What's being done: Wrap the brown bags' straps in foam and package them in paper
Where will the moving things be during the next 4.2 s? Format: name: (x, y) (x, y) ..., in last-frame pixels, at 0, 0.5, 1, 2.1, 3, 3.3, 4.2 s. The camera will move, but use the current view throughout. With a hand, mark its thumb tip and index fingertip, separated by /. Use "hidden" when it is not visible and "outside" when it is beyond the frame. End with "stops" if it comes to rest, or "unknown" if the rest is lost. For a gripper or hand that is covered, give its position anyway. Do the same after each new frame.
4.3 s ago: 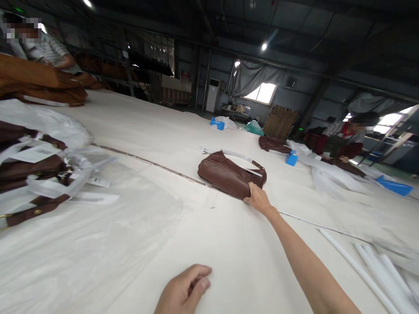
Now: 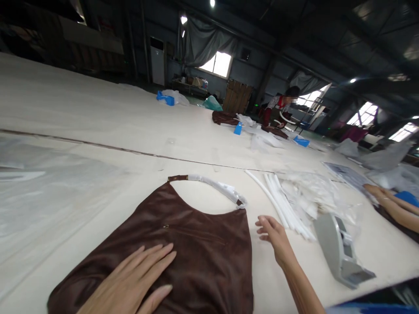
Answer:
brown leather shoulder bag: (177, 262) (179, 247) (186, 250) (182, 247) (170, 238) (174, 230) (220, 225)
right hand: (258, 219)/(256, 224) (240, 197)/(241, 189) (243, 204)/(243, 210) (249, 198)/(243, 194) (224, 231)/(222, 223) (219, 243)/(218, 234) unknown

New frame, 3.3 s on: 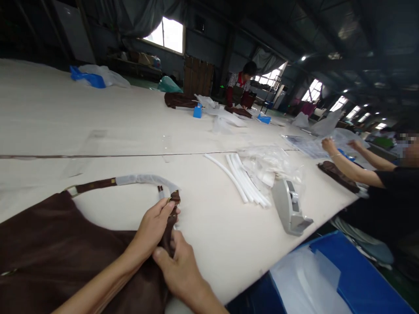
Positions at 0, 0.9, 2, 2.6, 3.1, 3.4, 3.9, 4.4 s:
brown leather shoulder bag: (59, 266) (163, 227) outside outside outside outside outside outside
small white wrapping sheet: hidden hidden (187, 206) (183, 203) (180, 200) (179, 209) (178, 213) (175, 205)
left hand: (177, 201)/(177, 206) (176, 206)/(173, 208) (160, 209)/(172, 211) (163, 211)/(175, 208) (161, 209)/(172, 206) (165, 211)/(163, 201) (171, 210)/(150, 207) (166, 212)/(165, 212)

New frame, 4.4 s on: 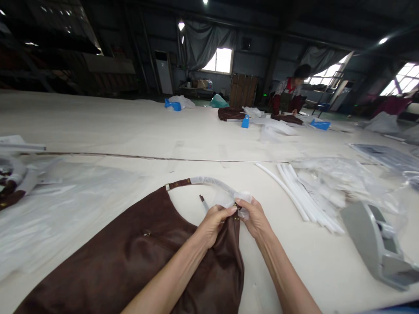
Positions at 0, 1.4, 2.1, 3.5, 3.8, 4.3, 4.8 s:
brown leather shoulder bag: (147, 266) (159, 261) (159, 259) (167, 244) (165, 247) (161, 251) (154, 254)
small white wrapping sheet: (242, 202) (240, 201) (233, 202) (228, 204) (230, 204) (228, 205) (231, 206)
left hand: (238, 207)/(234, 207) (242, 201)/(236, 199) (240, 202)/(235, 200) (234, 207)/(232, 203) (216, 195)/(219, 191) (226, 201)/(234, 202) (237, 206)/(238, 204)
right hand: (236, 199)/(239, 197) (246, 202)/(248, 206) (242, 207)/(244, 205) (234, 208)/(236, 214) (234, 210)/(233, 205) (234, 212)/(226, 204) (232, 215)/(235, 201)

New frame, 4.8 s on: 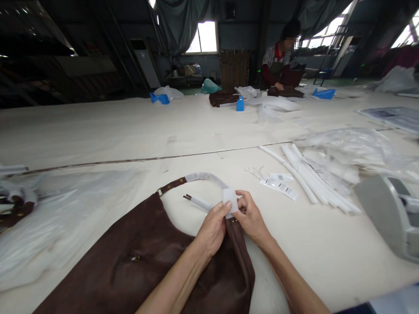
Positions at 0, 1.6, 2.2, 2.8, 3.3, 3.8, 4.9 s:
brown leather shoulder bag: (147, 270) (150, 262) (236, 248) (235, 251) (233, 244) (156, 258) (141, 271)
small white wrapping sheet: (230, 201) (233, 207) (240, 207) (240, 205) (237, 205) (242, 211) (242, 213)
piece of clear tape: hidden hidden hidden outside outside outside (245, 214)
left hand: (235, 202)/(238, 199) (237, 205)/(234, 203) (250, 211)/(241, 207) (245, 209)/(241, 205) (240, 208)/(238, 203) (247, 212)/(242, 212) (241, 209)/(242, 217)
right hand: (233, 211)/(234, 195) (235, 204)/(237, 207) (389, 216)/(382, 216) outside outside outside (244, 214)/(255, 220)

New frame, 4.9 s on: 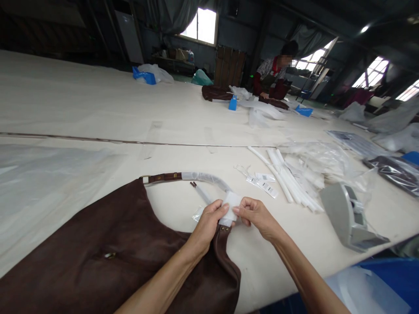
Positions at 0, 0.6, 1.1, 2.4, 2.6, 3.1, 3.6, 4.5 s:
brown leather shoulder bag: (115, 266) (120, 261) (124, 256) (100, 305) (109, 300) (155, 281) (178, 265) (199, 253)
small white wrapping sheet: (230, 208) (226, 207) (226, 209) (236, 200) (242, 194) (246, 187) (245, 178) (245, 178)
left hand: (231, 203)/(231, 211) (231, 204)/(232, 206) (229, 201)/(233, 202) (204, 188)/(214, 184) (214, 211)/(225, 208) (149, 207)/(151, 199) (127, 232)/(131, 216) (177, 169)/(172, 169)
right hand: (234, 208)/(243, 215) (235, 210)/(236, 213) (232, 206)/(228, 210) (230, 204)/(224, 200) (233, 200)/(229, 199) (246, 187)/(247, 190) (247, 214)/(249, 197) (229, 220)/(224, 219)

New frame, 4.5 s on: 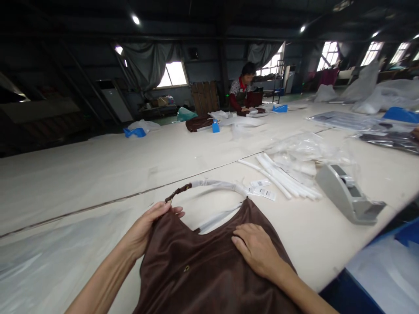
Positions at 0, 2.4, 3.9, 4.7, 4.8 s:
brown leather shoulder bag: (213, 279) (239, 252) outside outside outside
small white wrapping sheet: hidden (333, 151) (200, 233) (197, 234) (197, 234)
left hand: (174, 207)/(170, 208) (215, 228)/(214, 234) (207, 235)/(176, 223) (192, 233)/(197, 223) (196, 236)/(198, 226)
right hand: (234, 237)/(231, 237) (326, 156)/(327, 167) (201, 225)/(202, 220) (201, 221)/(204, 220) (202, 220)/(205, 221)

